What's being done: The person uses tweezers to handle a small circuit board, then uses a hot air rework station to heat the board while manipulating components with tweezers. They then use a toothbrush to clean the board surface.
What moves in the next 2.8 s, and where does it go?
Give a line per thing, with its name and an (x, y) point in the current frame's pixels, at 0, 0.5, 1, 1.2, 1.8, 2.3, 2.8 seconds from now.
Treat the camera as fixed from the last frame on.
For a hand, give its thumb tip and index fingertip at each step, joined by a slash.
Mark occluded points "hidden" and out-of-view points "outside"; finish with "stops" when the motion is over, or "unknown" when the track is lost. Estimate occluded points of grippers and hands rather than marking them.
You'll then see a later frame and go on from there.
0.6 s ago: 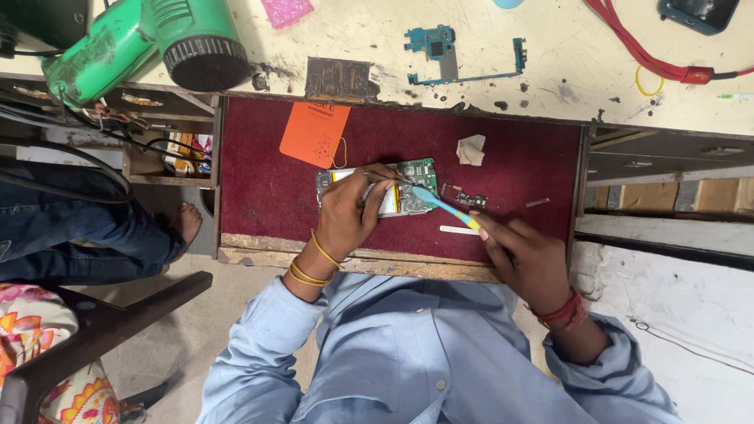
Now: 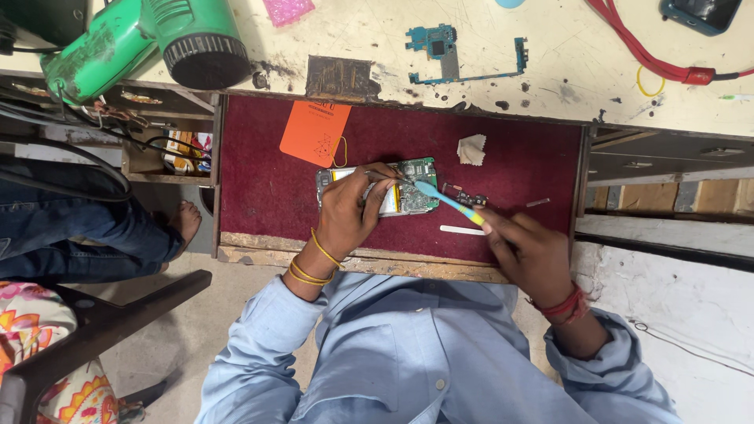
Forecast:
blue and yellow toothbrush: (459, 207) (469, 199) (475, 175) stops
metal tweezers: (381, 174) (381, 175) (377, 163) (373, 158) (371, 157) (363, 152) (335, 129)
tiny dark circuit board piece: hidden hidden (416, 182) (417, 180) (416, 181) (414, 173) (389, 141)
left hand: (388, 180)/(386, 176) (389, 180)/(387, 176) (380, 163)/(375, 159) (374, 156)/(368, 150) (372, 154)/(366, 150) (361, 146)/(359, 143) (330, 121)/(325, 120)
right hand: (487, 229)/(479, 206) (492, 220)/(488, 199) (494, 197)/(491, 188) stops

